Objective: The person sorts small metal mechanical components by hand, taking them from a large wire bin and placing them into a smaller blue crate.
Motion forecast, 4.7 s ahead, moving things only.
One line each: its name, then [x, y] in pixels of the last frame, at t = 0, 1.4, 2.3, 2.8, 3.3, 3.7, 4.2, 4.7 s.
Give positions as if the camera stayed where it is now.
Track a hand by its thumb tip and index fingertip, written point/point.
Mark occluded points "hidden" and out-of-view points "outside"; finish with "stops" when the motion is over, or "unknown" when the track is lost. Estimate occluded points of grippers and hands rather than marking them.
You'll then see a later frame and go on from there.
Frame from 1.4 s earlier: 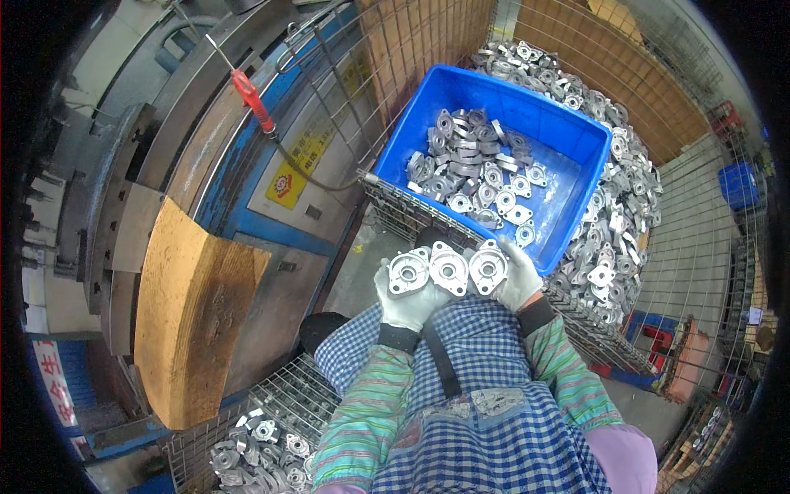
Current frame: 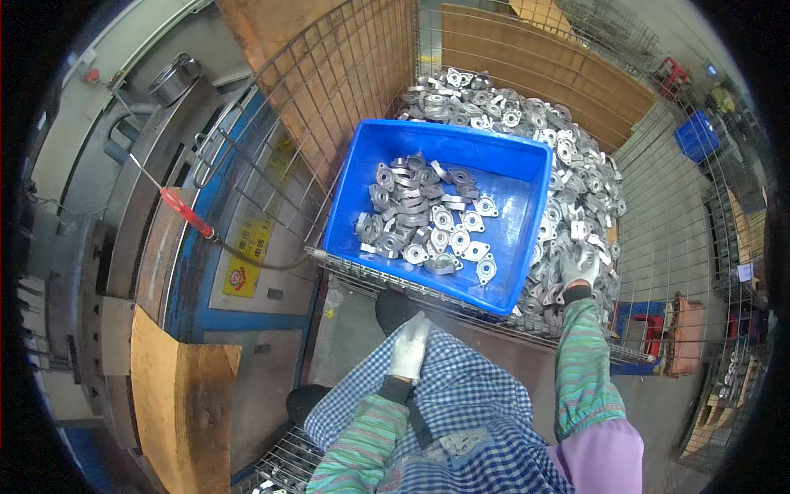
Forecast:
bunch of silver metal flanges: hidden [404, 199] [436, 307] [426, 329] [423, 324] [410, 356] [427, 337] [428, 336]
left hand: [425, 323]/[422, 314] [420, 292]/[410, 275] [403, 279]/[412, 277] [368, 311]/[387, 304] [369, 315]/[391, 314] [383, 321]/[396, 314] [385, 323]/[391, 317] [373, 320]/[391, 318]
right hand: [590, 250]/[581, 242] [407, 215]/[399, 207] [456, 309]/[436, 293] [464, 330]/[442, 316] [447, 341]/[440, 307] [417, 394]/[400, 378] [458, 347]/[440, 324] [465, 334]/[445, 325]

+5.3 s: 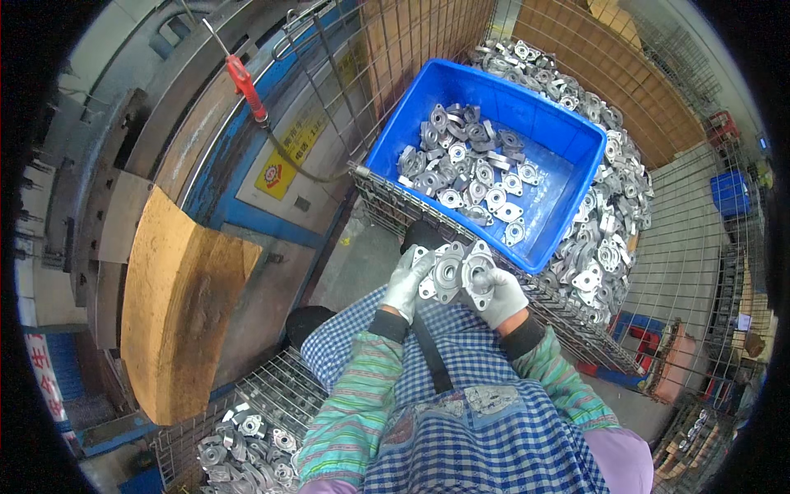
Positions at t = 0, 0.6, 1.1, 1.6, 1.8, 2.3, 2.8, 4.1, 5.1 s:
bunch of silver metal flanges: [453, 272] [451, 274] [448, 269] [456, 256] [519, 274] [599, 256] hidden hidden hidden
bunch of silver metal flanges: hidden hidden hidden hidden hidden hidden hidden [482, 191] [448, 260]
left hand: [429, 255]/[427, 249] [411, 252]/[429, 247] [414, 261]/[431, 256] [454, 256]/[434, 231] [526, 285]/[512, 247] [506, 276]/[497, 253] [472, 254]/[465, 237] [463, 234]/[446, 216] [415, 226]/[446, 233]
right hand: [483, 282]/[466, 262] [478, 282]/[466, 255] [505, 247]/[474, 246] [494, 251]/[472, 249] [536, 257]/[513, 252] [619, 280]/[608, 262] [628, 208]/[619, 200] [479, 196]/[481, 191] [456, 265]/[453, 240]

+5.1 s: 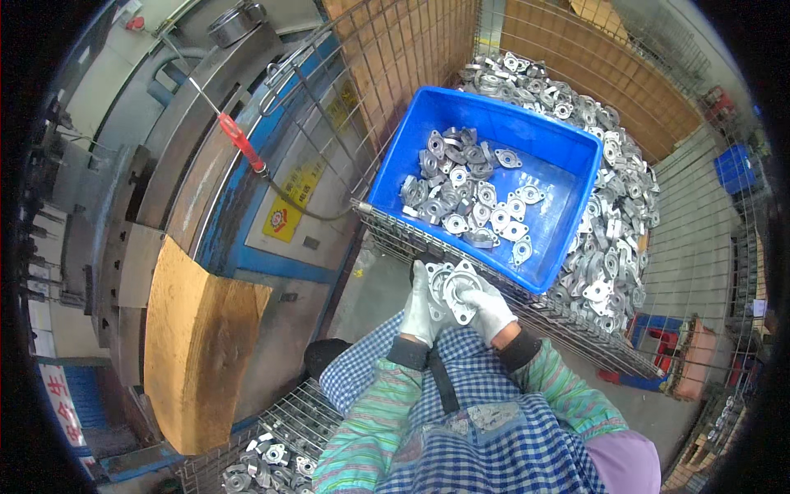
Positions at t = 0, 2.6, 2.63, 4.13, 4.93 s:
bunch of silver metal flanges: hidden [527, 206] [526, 208] [495, 226] [482, 247]
left hand: [415, 262]/[448, 264] [484, 284]/[482, 249] [484, 283]/[483, 249] [483, 285]/[484, 249] [477, 241]/[469, 232]
right hand: [459, 295]/[456, 270] [520, 208]/[523, 190] [520, 207]/[523, 189] [489, 230]/[504, 217] [485, 250]/[480, 236]

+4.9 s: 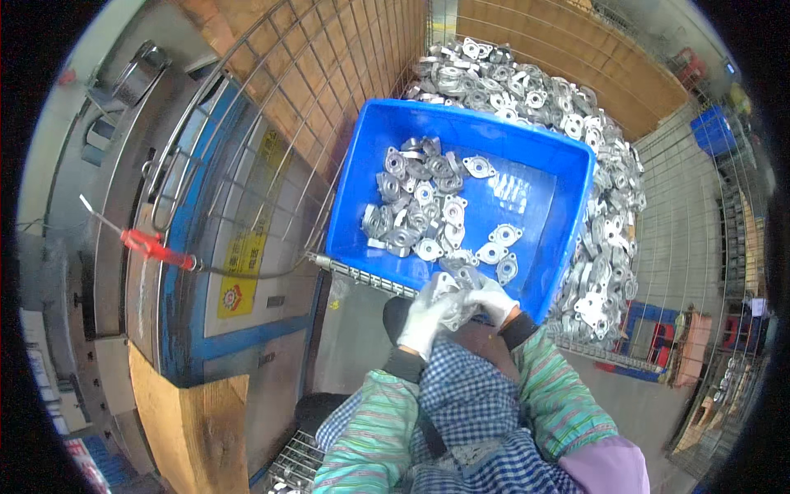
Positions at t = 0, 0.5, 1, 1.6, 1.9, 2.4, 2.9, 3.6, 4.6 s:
bunch of silver metal flanges: [458, 294] [436, 333] [438, 357] [427, 350] [439, 369] [569, 299] [617, 243] hidden hidden
bunch of silver metal flanges: hidden hidden hidden hidden hidden hidden hidden [445, 248] [399, 181]
left hand: [452, 295]/[441, 277] [397, 323]/[419, 316] [396, 332]/[420, 323] [404, 359]/[403, 342] [436, 355]/[433, 340] [513, 354]/[506, 330] [460, 332]/[456, 322] [424, 272]/[416, 262] [409, 264]/[404, 258]
right hand: [462, 297]/[455, 276] [472, 292]/[445, 302] [441, 322]/[435, 329] [471, 307]/[442, 316] [448, 352]/[428, 347] [580, 311]/[567, 302] [636, 248]/[627, 241] [435, 237]/[433, 236] [395, 175]/[402, 172]

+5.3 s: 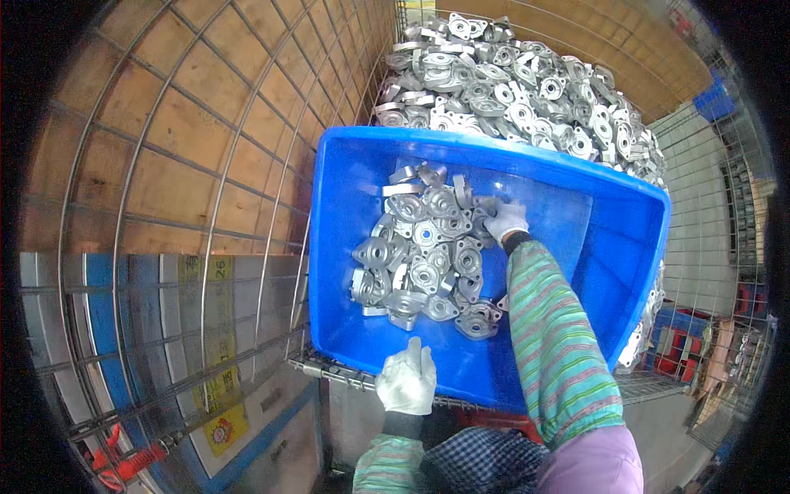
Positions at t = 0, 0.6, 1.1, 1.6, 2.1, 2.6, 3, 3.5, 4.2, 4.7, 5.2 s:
bunch of silver metal flanges: [491, 215] [501, 281] [497, 314] [685, 262] hidden hidden hidden hidden hidden hidden hidden
bunch of silver metal flanges: hidden hidden hidden hidden [530, 287] [514, 277] [485, 285] [476, 257] [473, 254] [497, 261] [477, 282]
right hand: [485, 218]/[494, 207] [509, 283]/[501, 281] [518, 317]/[506, 313] [686, 268]/[681, 258] [536, 267]/[540, 256] [514, 274]/[515, 279] [487, 287]/[483, 292] [475, 259]/[480, 257] [471, 259]/[469, 252] [494, 263]/[488, 251] [472, 280]/[478, 265]

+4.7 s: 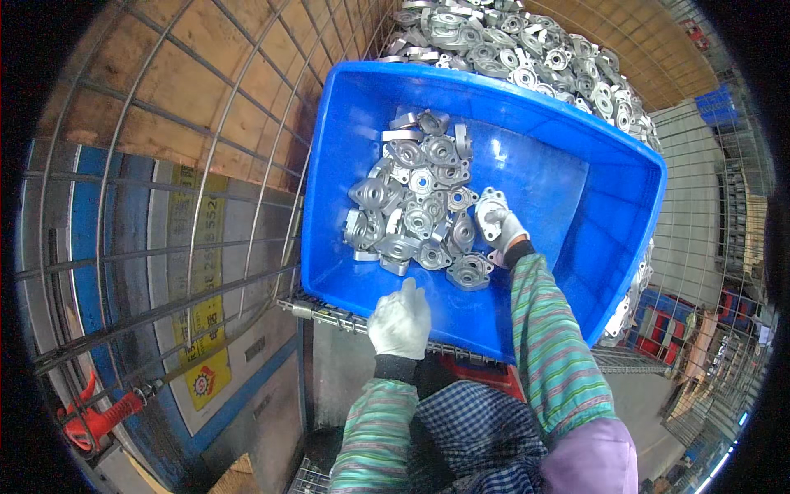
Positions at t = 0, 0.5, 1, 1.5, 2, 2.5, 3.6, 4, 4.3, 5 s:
bunch of silver metal flanges: [490, 215] [468, 236] [460, 236] [488, 256] [462, 382] [467, 400] [642, 286] hidden hidden hidden
left hand: [418, 293]/[412, 293] [419, 295]/[412, 287] [417, 294]/[412, 286] [422, 291]/[414, 286] [419, 355]/[427, 336] [375, 398]/[429, 374] [450, 361]/[434, 343] [454, 334]/[437, 311] [458, 341]/[444, 314] [460, 345]/[447, 316]
right hand: [487, 217]/[481, 205] [463, 234]/[469, 220] [455, 234]/[474, 230] [466, 256]/[492, 235] [482, 403]/[464, 392] [519, 404]/[486, 385] [663, 292]/[656, 282] [568, 265]/[565, 247] [517, 263]/[524, 249] [502, 245]/[500, 237]

